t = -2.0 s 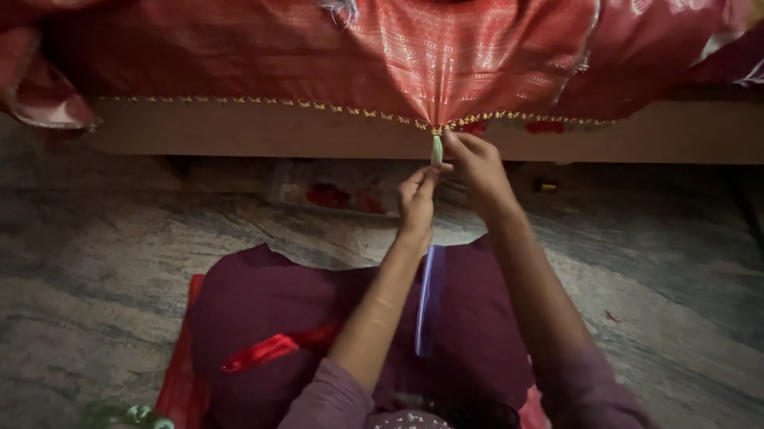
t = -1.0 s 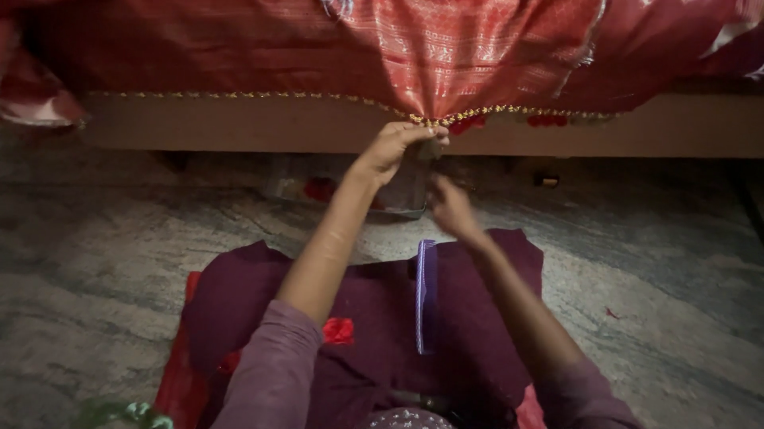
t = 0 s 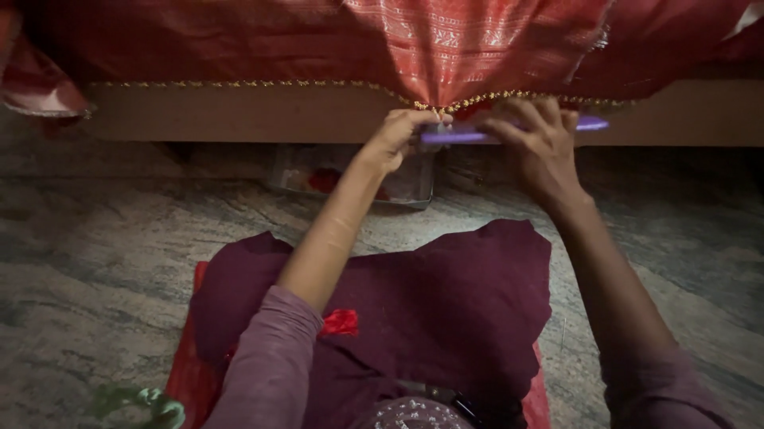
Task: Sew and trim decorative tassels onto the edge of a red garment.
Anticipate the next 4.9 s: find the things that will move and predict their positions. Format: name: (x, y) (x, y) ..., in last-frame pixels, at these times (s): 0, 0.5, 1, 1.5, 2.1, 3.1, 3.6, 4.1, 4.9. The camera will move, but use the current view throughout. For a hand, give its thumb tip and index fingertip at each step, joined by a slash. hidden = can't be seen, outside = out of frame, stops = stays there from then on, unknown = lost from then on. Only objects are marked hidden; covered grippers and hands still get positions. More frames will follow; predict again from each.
purple comb: (513, 131) (505, 145) (509, 164) (523, 164) (516, 180) (447, 324) stops
left hand: (435, 116)/(446, 118) (435, 116)/(446, 118) (434, 116)/(445, 120) (440, 123)/(450, 120) (436, 125)/(446, 129) (428, 151)/(425, 134) (437, 131)/(446, 134) (432, 147)/(429, 141) (436, 134)/(445, 135)
right hand: (496, 134)/(484, 128) (500, 145)/(483, 142) (506, 174)/(494, 163) (497, 144)/(477, 139) (488, 171)/(470, 164) (438, 135)/(427, 141) (435, 149)/(422, 157) (434, 126)/(422, 129) (436, 153)/(429, 144)

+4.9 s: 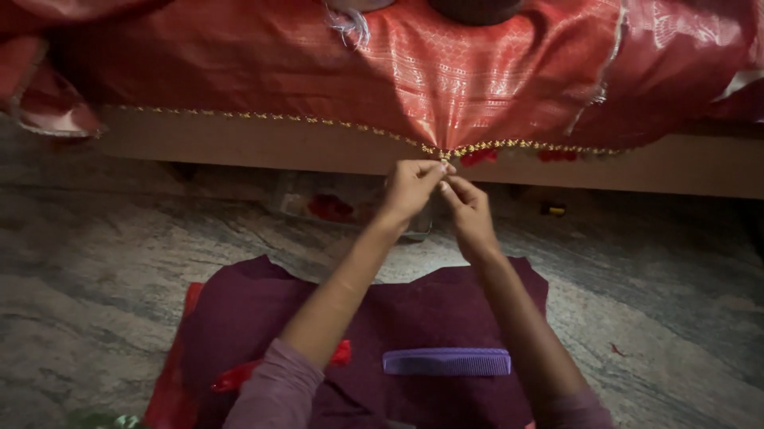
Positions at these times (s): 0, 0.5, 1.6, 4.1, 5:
red garment with gold trim: (412, 79) (410, 58) (407, 75) (410, 90) (410, 88)
left hand: (443, 167)/(451, 168) (423, 169)/(419, 176) (439, 154)/(443, 159) (440, 153)/(445, 158) (443, 157)/(449, 162)
right hand: (442, 186)/(435, 176) (374, 71)/(367, 65) (428, 305)/(431, 307) unknown

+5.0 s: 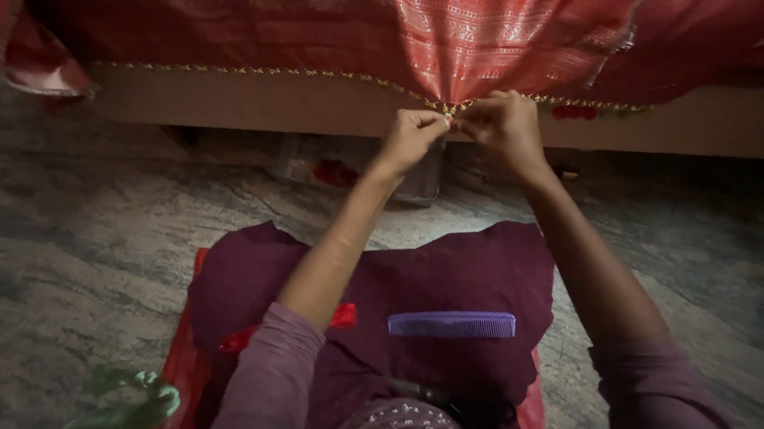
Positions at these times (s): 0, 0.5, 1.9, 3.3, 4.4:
red garment with gold trim: (414, 45) (409, 37) (408, 29) (411, 24) (407, 30)
left hand: (449, 120)/(455, 126) (438, 136)/(439, 140) (429, 134)/(431, 130) (428, 128)/(429, 123) (435, 123)/(433, 121)
right hand: (460, 122)/(462, 113) (412, 98)/(414, 101) (420, 105)/(412, 100) (408, 96)/(407, 95) (449, 122)/(445, 115)

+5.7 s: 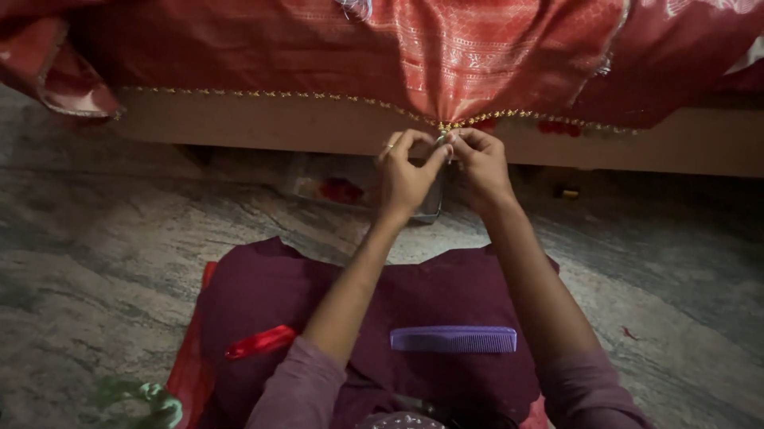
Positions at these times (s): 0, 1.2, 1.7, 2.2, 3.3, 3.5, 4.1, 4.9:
left hand: (444, 147)/(433, 142) (440, 138)/(436, 133) (440, 132)/(441, 132) (432, 128)/(429, 130) (442, 120)/(440, 117) (438, 118)/(438, 117) (441, 123)/(438, 119) (437, 125)/(432, 125)
right hand: (451, 135)/(447, 137) (457, 140)/(459, 133) (448, 144)/(452, 131) (460, 143)/(459, 140) (458, 121)/(461, 98) (453, 122)/(460, 111) (456, 121)/(456, 114) (458, 138)/(458, 136)

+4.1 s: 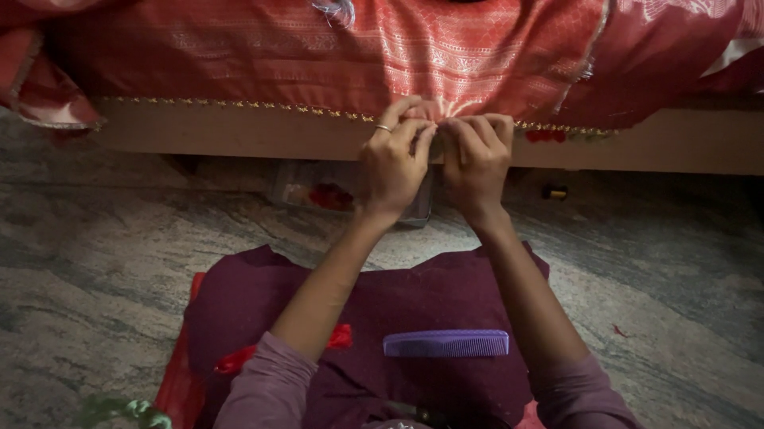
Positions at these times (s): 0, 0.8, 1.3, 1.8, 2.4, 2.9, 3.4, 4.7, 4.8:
black-handled scissors: (431, 416) (431, 416) (431, 416) (431, 416) (431, 416) (448, 416) (501, 354) (477, 224) (477, 224)
light green tassel: (437, 147) (436, 146) (449, 146) (442, 158) (434, 140) (431, 136) stops
red garment with gold trim: (406, 60) (405, 65) (410, 66) (408, 68) (406, 78) (414, 79) (409, 80) (403, 73) (404, 71)
left hand: (431, 130)/(427, 125) (427, 131)/(422, 131) (436, 113)/(454, 128) (448, 112)/(448, 133) (435, 149)/(419, 133) (425, 138)/(423, 142) (414, 133)/(419, 132) (418, 139)/(419, 142) (417, 139)/(418, 142)
right hand: (446, 128)/(446, 120) (449, 144)/(448, 142) (478, 124)/(475, 122) (464, 131)/(466, 128) (448, 326)/(440, 319) outside (495, 374)/(499, 369) (487, 250)/(492, 268) (487, 251)/(490, 266)

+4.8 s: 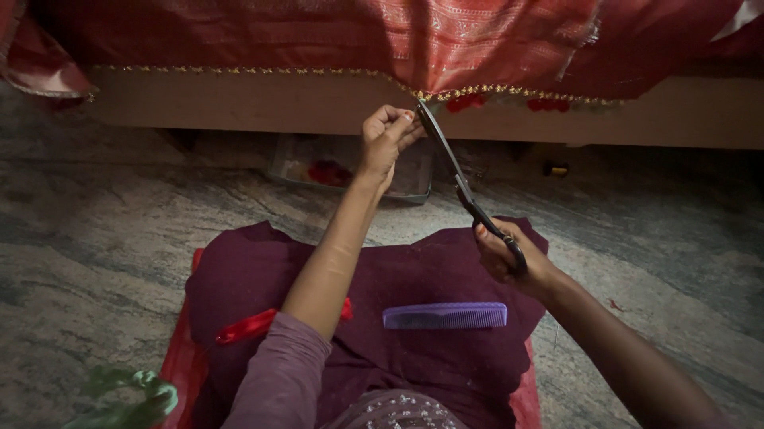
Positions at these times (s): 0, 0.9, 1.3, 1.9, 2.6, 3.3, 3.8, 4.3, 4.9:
purple comb: (445, 316) (445, 316) (445, 316) (445, 316) (445, 316) (445, 316) (445, 316) (435, 332) (504, 158)
black-handled scissors: (466, 192) (477, 227) (527, 191) (524, 161) (525, 150) (509, 227) (447, 371) (432, 393) (432, 393)
light green tassel: (420, 108) (420, 118) (424, 115) (423, 116) (424, 121) (438, 127) (426, 119) (426, 119) (425, 130)
metal needle: hidden hidden hidden (415, 139) (415, 143) (420, 149) (401, 285) (378, 345) (378, 345)
left hand: (409, 113)/(410, 117) (411, 118)/(408, 104) (423, 125)/(427, 123) (412, 152)/(418, 154) (410, 153)/(413, 153) (405, 157)/(412, 159) (384, 279)/(388, 277) (396, 123)/(396, 115) (424, 108)/(432, 109)
right hand: (480, 226)/(482, 242) (487, 261)/(496, 275) (529, 237)/(545, 233) (571, 205)/(573, 174) (567, 174)/(572, 158) (546, 246)/(535, 223) (472, 410)/(468, 375) (446, 323)/(439, 309) (508, 159)/(494, 151)

